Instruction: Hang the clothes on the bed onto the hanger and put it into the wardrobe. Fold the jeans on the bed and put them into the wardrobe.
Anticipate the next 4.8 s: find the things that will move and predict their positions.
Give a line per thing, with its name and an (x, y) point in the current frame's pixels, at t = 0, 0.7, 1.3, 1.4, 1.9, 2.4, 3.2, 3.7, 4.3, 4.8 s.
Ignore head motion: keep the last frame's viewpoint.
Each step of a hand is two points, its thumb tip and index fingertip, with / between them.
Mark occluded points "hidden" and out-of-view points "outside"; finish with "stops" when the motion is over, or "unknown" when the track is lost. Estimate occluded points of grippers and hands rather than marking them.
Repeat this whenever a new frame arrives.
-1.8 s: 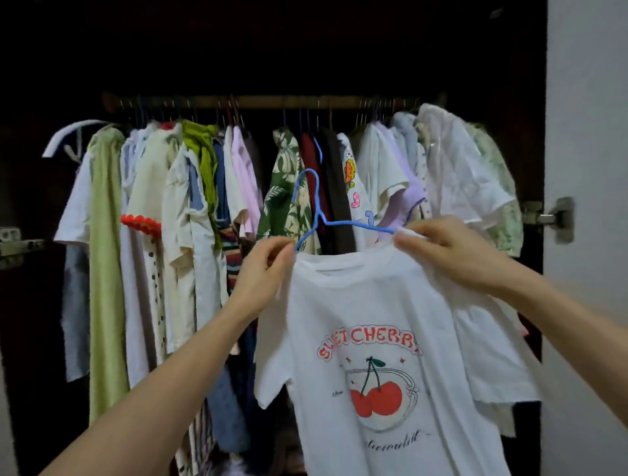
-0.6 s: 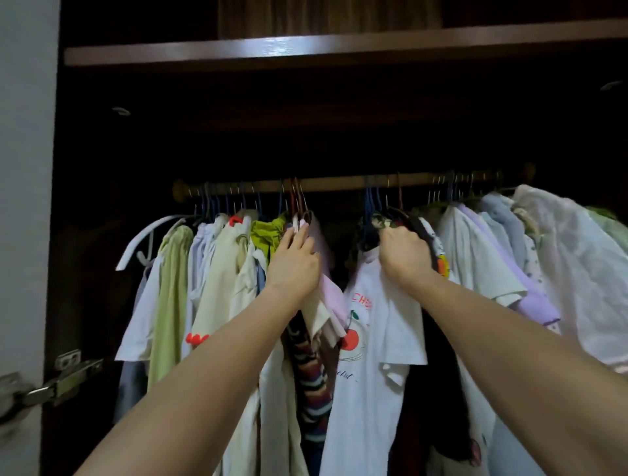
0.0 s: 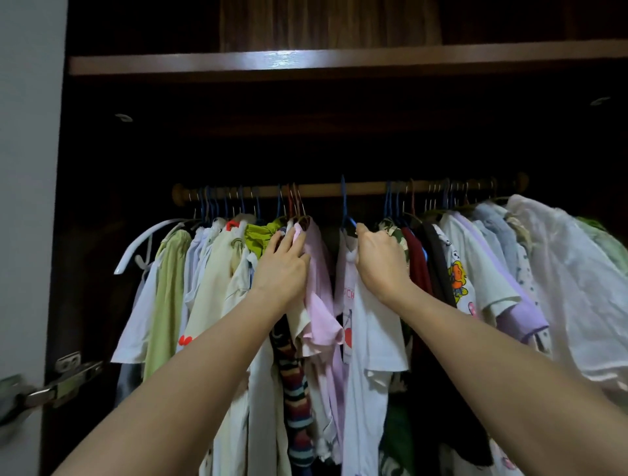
white cherry-print T-shirt: (367, 343) (360, 348) (357, 262) (357, 262) (357, 262) hidden hidden hidden hidden hidden
blue clothes hanger: (345, 216) (345, 224) (347, 192) (347, 192) hidden hidden hidden hidden hidden hidden
left hand: (306, 259)/(307, 246) (300, 272)/(306, 239) (301, 275)/(306, 265) (282, 256)/(286, 267) unknown
right hand: (373, 242)/(363, 227) (368, 256)/(360, 236) (361, 266)/(365, 275) (352, 249)/(364, 259) outside unknown

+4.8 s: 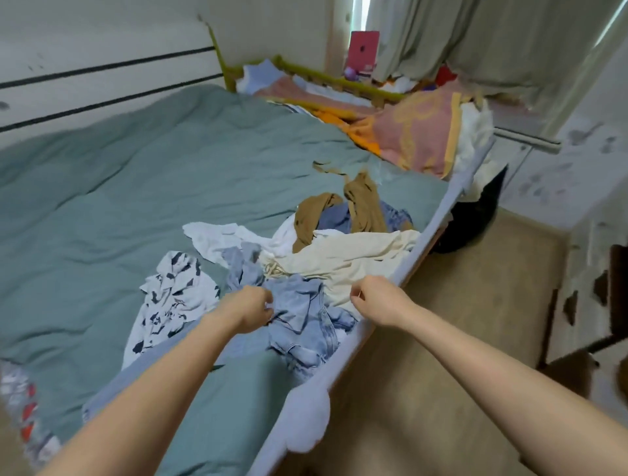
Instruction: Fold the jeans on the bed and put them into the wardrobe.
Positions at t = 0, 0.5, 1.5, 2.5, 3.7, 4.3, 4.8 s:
light blue jeans: (280, 324) (280, 324) (266, 283) (217, 257) (211, 343) outside outside
left hand: (270, 305)/(268, 302) (256, 282)/(250, 282) (284, 249)/(239, 266) (210, 237)/(215, 237) (106, 391)/(92, 401) outside unknown
right hand: (357, 295)/(355, 305) (316, 248)/(316, 255) (265, 226)/(270, 228) (209, 197)/(205, 195) (175, 364)/(146, 375) outside outside

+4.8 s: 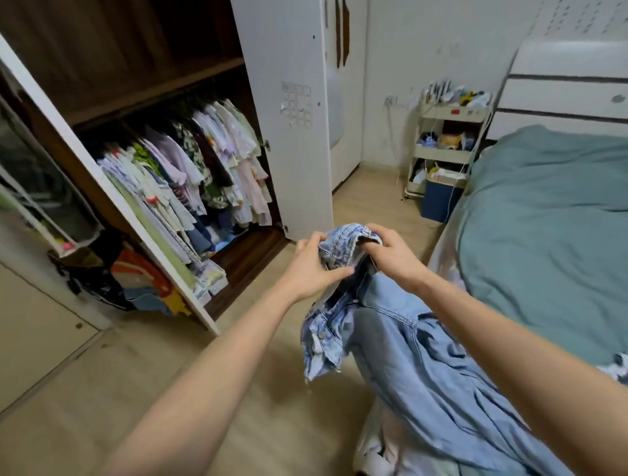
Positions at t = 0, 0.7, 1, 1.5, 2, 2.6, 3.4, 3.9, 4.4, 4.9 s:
light blue jeans: (402, 358) (332, 287) (357, 238) (351, 176) (343, 164) (348, 194) (358, 187) (341, 193) (345, 189) (354, 190)
left hand: (353, 268)/(331, 241) (316, 186)/(315, 191) (335, 162)/(332, 170) (342, 125)/(342, 132) (358, 130)/(354, 127) (349, 164)/(344, 166) (350, 155)/(353, 159) (352, 163)/(351, 164) (356, 155)/(350, 150) (359, 159)/(359, 160)
right hand: (364, 248)/(354, 246) (334, 241)/(350, 249) (323, 252)/(344, 270) (342, 190)/(339, 195) (363, 187)/(364, 186) (380, 202)/(384, 202) (396, 204)/(397, 205) (378, 192)/(383, 198) (403, 198)/(400, 193) (400, 193)/(404, 190)

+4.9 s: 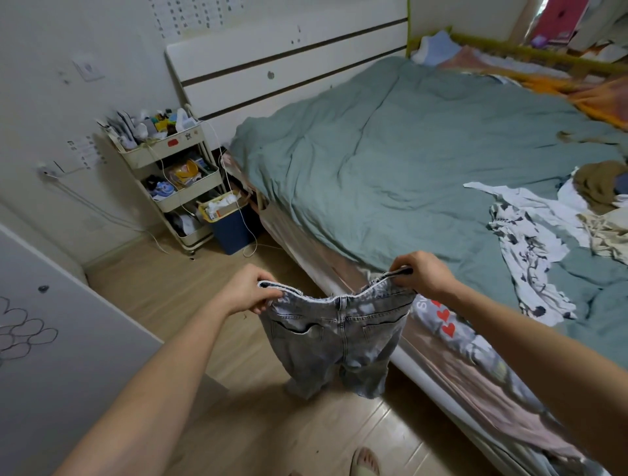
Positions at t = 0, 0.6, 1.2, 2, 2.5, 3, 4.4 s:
light blue jeans: (339, 339) (345, 350) (352, 400) (351, 414) (350, 417) (335, 409) (346, 381)
left hand: (279, 294)/(278, 296) (279, 332)/(291, 325) (314, 418)/(319, 408) (331, 440)/(338, 423) (328, 427)/(324, 401) (326, 405)/(319, 383) (330, 374)/(341, 365)
right hand: (396, 282)/(389, 274) (384, 319)/(394, 322) (375, 389)/(390, 386) (383, 420)/(359, 411) (360, 419)/(360, 411) (325, 405)/(350, 393) (370, 375)/(358, 368)

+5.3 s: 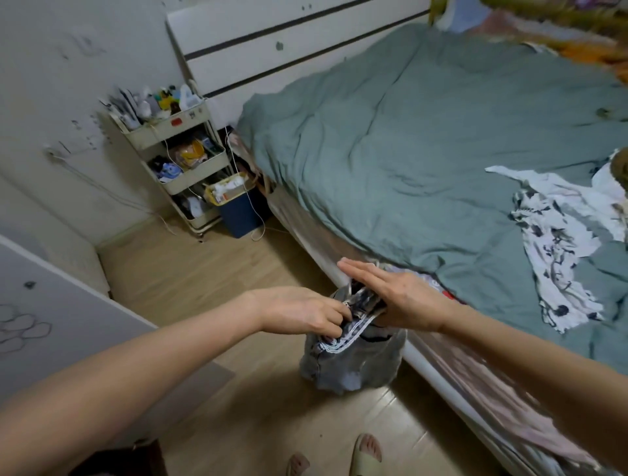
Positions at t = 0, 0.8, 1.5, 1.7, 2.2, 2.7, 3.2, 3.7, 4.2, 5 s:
light blue jeans: (353, 348) (353, 320) (345, 298) (344, 296) (374, 301) (407, 299) (393, 276) (372, 250) (350, 245) (395, 213)
left hand: (325, 321)/(328, 327) (342, 238)/(344, 213) (346, 202)/(341, 182) (345, 196)/(342, 180) (365, 158)/(359, 155) (436, 174)/(420, 174) (334, 229)/(326, 249) (346, 231)/(351, 244) (361, 205)/(367, 196) (370, 191)/(369, 190)
right hand: (369, 314)/(340, 261) (370, 240)/(386, 221) (396, 235)/(412, 227) (403, 217)/(429, 212) (405, 174)/(404, 162) (412, 206)/(419, 158) (389, 207)/(411, 199) (436, 171)/(452, 142) (477, 232)/(472, 225) (508, 202)/(501, 180)

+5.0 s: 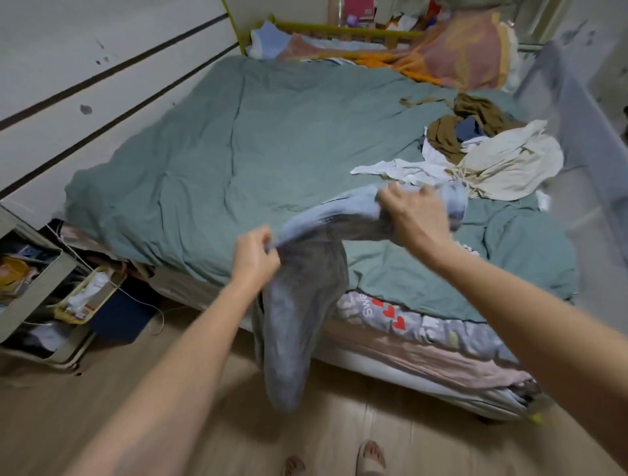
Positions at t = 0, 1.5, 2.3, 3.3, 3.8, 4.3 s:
light blue jeans: (309, 275) (380, 263) (304, 170) (312, 225) (306, 224) (293, 182)
left hand: (272, 261)/(272, 262) (363, 241)/(345, 242) (279, 154)/(277, 157) (303, 196)/(294, 190) (300, 177)/(296, 181) (270, 139)/(262, 130)
right hand: (400, 224)/(386, 206) (425, 163)/(418, 160) (300, 103)/(300, 102) (325, 202)/(331, 206) (328, 182)/(331, 188) (304, 139)/(310, 139)

